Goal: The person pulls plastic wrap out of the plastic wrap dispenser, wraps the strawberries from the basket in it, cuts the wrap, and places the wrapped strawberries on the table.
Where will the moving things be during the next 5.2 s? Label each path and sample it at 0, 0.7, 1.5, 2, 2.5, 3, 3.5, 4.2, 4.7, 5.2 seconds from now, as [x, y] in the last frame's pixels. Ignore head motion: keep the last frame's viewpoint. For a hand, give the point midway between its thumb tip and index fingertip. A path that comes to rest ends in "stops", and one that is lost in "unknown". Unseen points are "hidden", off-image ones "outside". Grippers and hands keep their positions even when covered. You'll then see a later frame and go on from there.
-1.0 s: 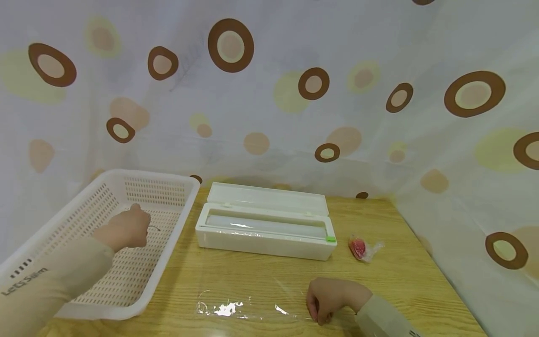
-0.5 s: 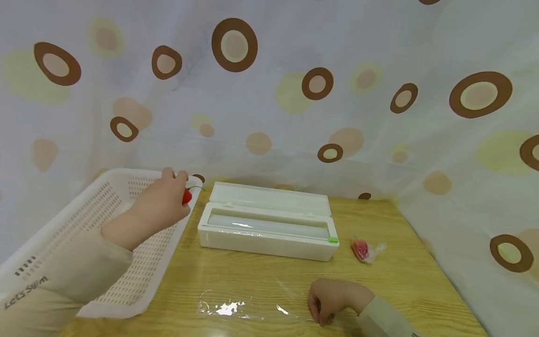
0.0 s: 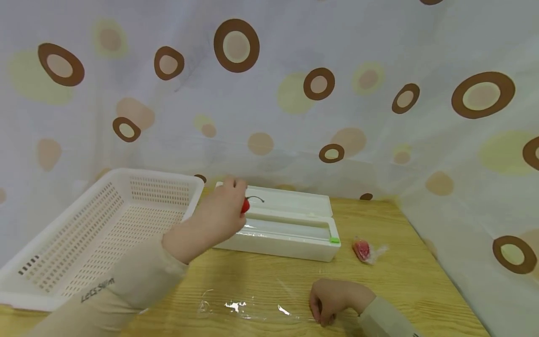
red cherry-like fruit with stem: [244, 205] [284, 276] [274, 283] [272, 282] [272, 286] [271, 288] [270, 288] [269, 287] [269, 283] [267, 281]
clear plastic wrap sheet: [260, 289] [287, 296] [286, 285] [284, 279] [284, 273] [284, 271] [284, 268] [283, 266] stops
left hand: [247, 205] [291, 271] [284, 280] [281, 280] [286, 284] [278, 285] [277, 285] [276, 283] [276, 279] [278, 269]
right hand: [326, 316] [327, 316] [328, 317] [322, 301] [318, 290] [320, 290] [320, 278] [340, 260] [283, 287] [280, 280]

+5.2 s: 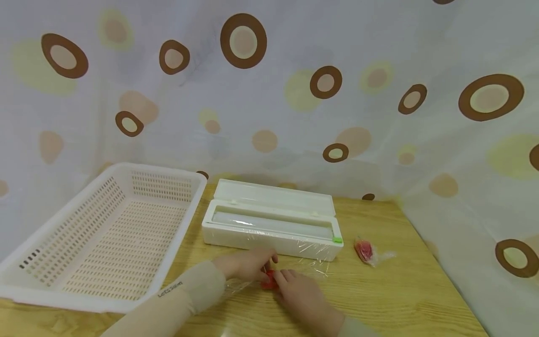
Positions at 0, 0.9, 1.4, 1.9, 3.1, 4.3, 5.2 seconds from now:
red cherry-like fruit with stem: [269, 280] [269, 277] [272, 273] [274, 273] [276, 268] [279, 256] [278, 251]
clear plastic wrap sheet: [283, 262] [280, 259] [273, 258] [272, 257] [275, 253] [277, 247] [276, 243]
left hand: [280, 269] [270, 262] [255, 268] [256, 264] [278, 267] [281, 254] [283, 244]
right hand: [282, 279] [279, 271] [280, 272] [279, 272] [282, 267] [284, 255] [285, 248]

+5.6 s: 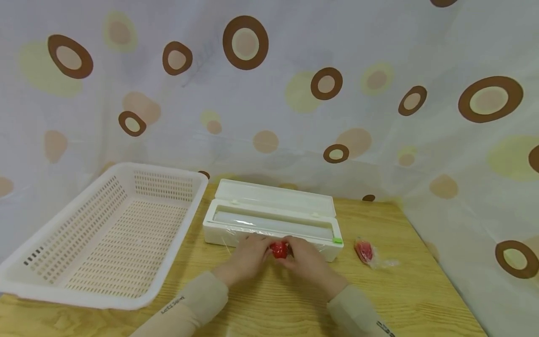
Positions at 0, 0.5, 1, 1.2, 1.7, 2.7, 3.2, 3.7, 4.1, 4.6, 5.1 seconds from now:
left hand: [282, 242] [263, 239] unknown
right hand: [284, 248] [285, 248] [287, 246] [288, 245] [288, 247] [297, 245] [296, 250] [331, 249] [326, 249] [331, 259] [332, 254]

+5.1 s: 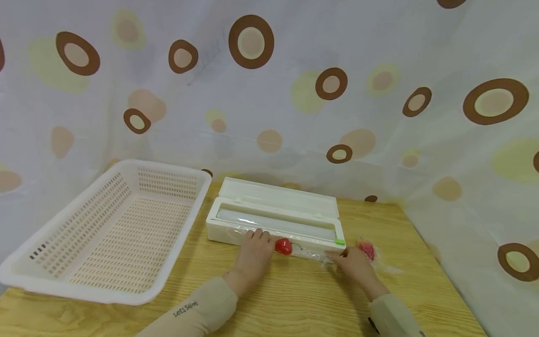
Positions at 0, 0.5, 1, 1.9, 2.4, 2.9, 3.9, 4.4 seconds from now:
red cherry-like fruit with stem: [284, 246] [277, 256] stops
clear plastic wrap sheet: [289, 246] [275, 263] stops
green sliding cutter: [340, 242] [340, 242] [340, 242] [337, 243] [334, 242] [313, 238] [268, 228] [248, 225]
left hand: [275, 242] [283, 244] [339, 240] [339, 239] [334, 238] [314, 234] [272, 224] [255, 221]

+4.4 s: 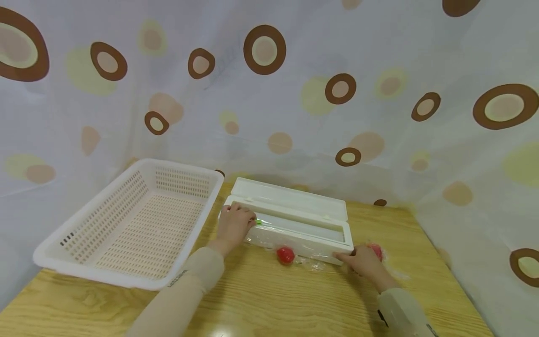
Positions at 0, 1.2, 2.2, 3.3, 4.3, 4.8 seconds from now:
green sliding cutter: [258, 223] hidden hidden hidden hidden [225, 215]
left hand: [264, 219] [261, 219] [253, 213] [245, 213] [253, 220] [262, 230]

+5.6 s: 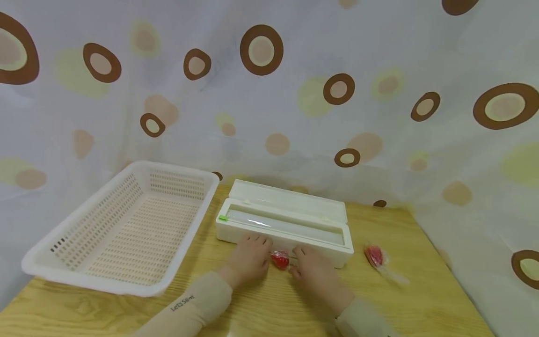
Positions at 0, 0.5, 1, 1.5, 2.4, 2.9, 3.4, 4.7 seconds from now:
red cherry-like fruit with stem: [280, 259] [281, 261] [282, 257] [283, 244] [285, 233] [295, 245] [294, 246] [299, 237]
clear plastic wrap sheet: [281, 258] [281, 260] [284, 257] [286, 254] [286, 241] [299, 245] [296, 246] [300, 235]
left hand: [274, 249] [276, 254] [283, 248] [292, 233] [292, 227] [301, 235] [301, 238] [303, 230]
right hand: [298, 259] [295, 260] [289, 257] [290, 248] [292, 260] [306, 239] [304, 231] [307, 229]

